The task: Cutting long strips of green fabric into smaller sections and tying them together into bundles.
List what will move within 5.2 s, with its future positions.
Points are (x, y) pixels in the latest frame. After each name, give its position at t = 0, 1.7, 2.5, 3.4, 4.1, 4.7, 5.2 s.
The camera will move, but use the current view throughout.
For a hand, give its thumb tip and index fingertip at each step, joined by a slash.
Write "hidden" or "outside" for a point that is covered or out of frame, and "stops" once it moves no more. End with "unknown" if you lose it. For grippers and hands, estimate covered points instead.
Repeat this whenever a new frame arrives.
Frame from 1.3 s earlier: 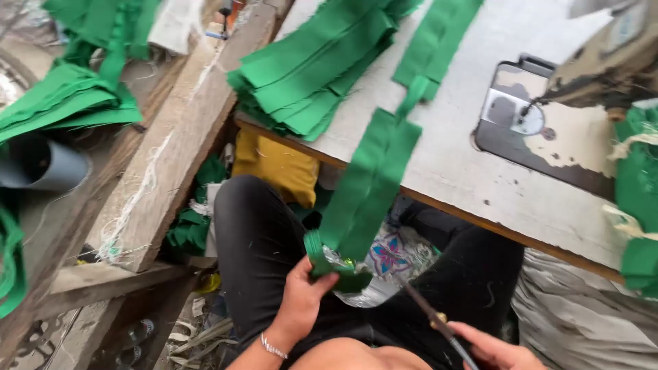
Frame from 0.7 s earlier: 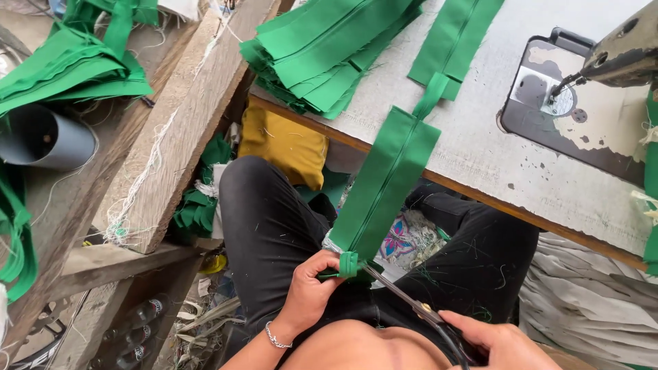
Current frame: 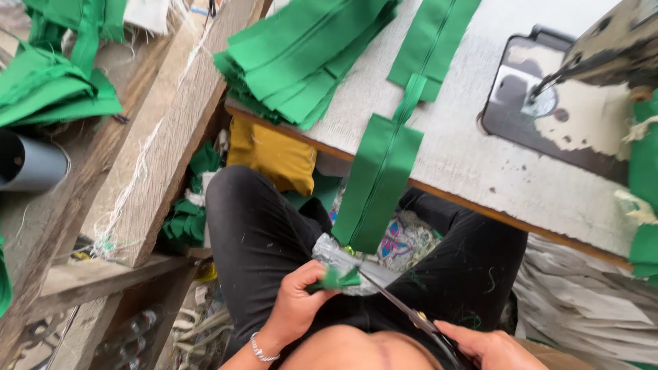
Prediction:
large metal scissors: (419, 320) (442, 306) (396, 299) (468, 296) (434, 321) (422, 308) hidden
long chain of green fabric strips: (389, 154) (438, 60) (396, 140) (419, 133) (406, 152) (401, 151) (457, 44)
bunch of green fabric pieces: (335, 279) (348, 178) (324, 275) (345, 256) (321, 271) (322, 261) (373, 219)
left hand: (336, 289)/(339, 282) (399, 112)/(394, 111) (330, 284)/(328, 273) (351, 274)/(353, 268) (312, 295)/(317, 298) (342, 288)/(344, 299) (408, 179)/(401, 161)
right hand: outside/(432, 321) (479, 343)/(462, 315) (406, 358)/(398, 303) (488, 360)/(476, 294) outside/(444, 323) outside/(435, 308) unknown

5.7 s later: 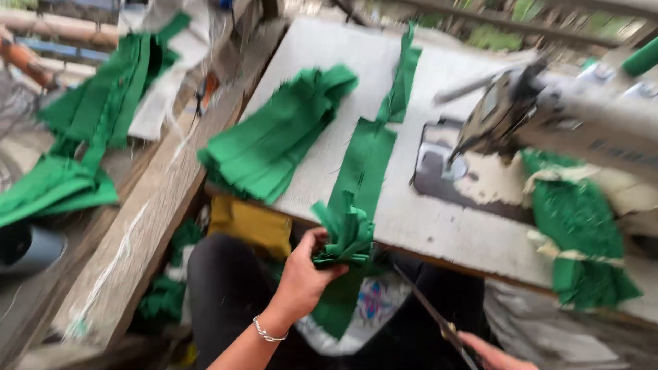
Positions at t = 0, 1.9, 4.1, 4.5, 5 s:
long chain of green fabric strips: (368, 154) (377, 169) (380, 150) stops
stack of green fabric pieces: (276, 134) (276, 134) (276, 134) (280, 132) (285, 107)
bunch of green fabric pieces: (344, 252) (342, 266) (265, 141) (261, 146) hidden
left hand: (346, 270)/(336, 243) (343, 289)/(335, 274) (305, 92)/(260, 11) (319, 131)/(299, 86) (369, 141)/(344, 121)

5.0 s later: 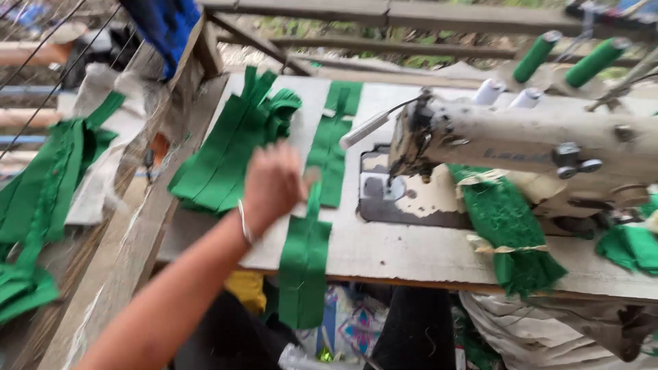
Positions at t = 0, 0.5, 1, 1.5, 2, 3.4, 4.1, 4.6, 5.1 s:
large metal scissors: hidden (418, 353) outside outside hidden hidden outside outside outside
long chain of green fabric strips: (321, 185) (338, 207) (321, 263) (329, 191) (318, 213) (321, 193) (312, 229) (338, 162) (326, 231)
bunch of green fabric pieces: hidden hidden outside (316, 312) (313, 312) (306, 286) outside (305, 278) (291, 361)
left hand: (318, 178)/(292, 164) (329, 264)/(313, 275) outside (333, 255)/(321, 248) (314, 317)/(307, 304) (307, 278)/(288, 274) outside (323, 222)/(313, 214) (296, 368)/(293, 359)

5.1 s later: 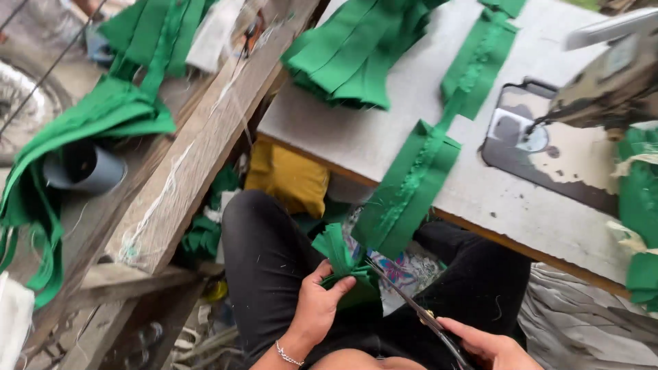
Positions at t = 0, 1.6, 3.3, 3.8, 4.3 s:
large metal scissors: (427, 317) (445, 278) hidden hidden (517, 322)
long chain of green fabric strips: (427, 159) (444, 127) (444, 127) (444, 127) (460, 141)
bunch of green fabric pieces: (347, 269) (383, 292) (406, 8) (426, 42) (426, 42)
left hand: (354, 277)/(353, 269) (357, 299)/(354, 304) outside (444, 55)/(427, 9) (398, 252)/(412, 240)
right hand: outside/(438, 319) (462, 323)/(440, 275) unknown

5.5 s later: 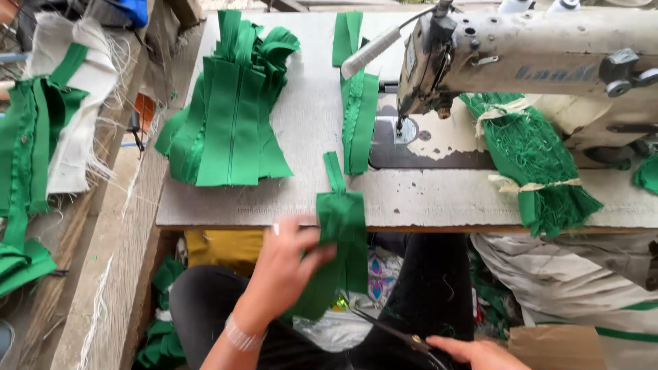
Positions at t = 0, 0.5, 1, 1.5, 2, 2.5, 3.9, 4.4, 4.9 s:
large metal scissors: (414, 341) (398, 340) (381, 338) (350, 348) (352, 345) hidden (408, 345) (435, 322) (462, 299)
long chain of green fabric strips: (358, 118) (348, 121) (323, 192) (319, 198) (322, 169) (321, 119) (334, 184) (347, 111) (336, 166)
bunch of green fabric pieces: (334, 252) (333, 221) (304, 318) (292, 335) (283, 343) (335, 207) (320, 355) (343, 193) (317, 280)
left hand: (336, 258)/(323, 255) (338, 227)/(311, 183) (309, 328)/(300, 326) (292, 344)/(285, 344) (277, 348)/(270, 344) (330, 192)/(321, 181) outside/(325, 361) (349, 200)/(330, 158) (329, 289)/(289, 256)

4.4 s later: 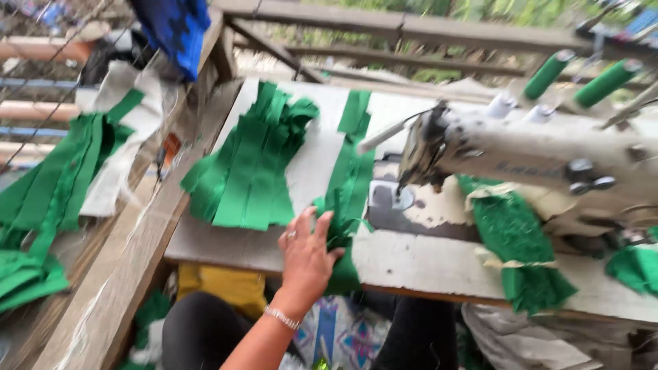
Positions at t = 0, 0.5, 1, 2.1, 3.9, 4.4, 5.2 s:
large metal scissors: outside (442, 369) outside outside hidden hidden outside
long chain of green fabric strips: (350, 175) (334, 222) (332, 265) (336, 276) (329, 191) (329, 191) (333, 275)
bunch of green fabric pieces: (337, 247) (302, 331) outside outside (243, 152) (253, 167) hidden
left hand: (342, 255)/(330, 214) (313, 341)/(278, 303) outside/(268, 357) outside (266, 134)/(219, 75) (291, 133)/(241, 101) outside

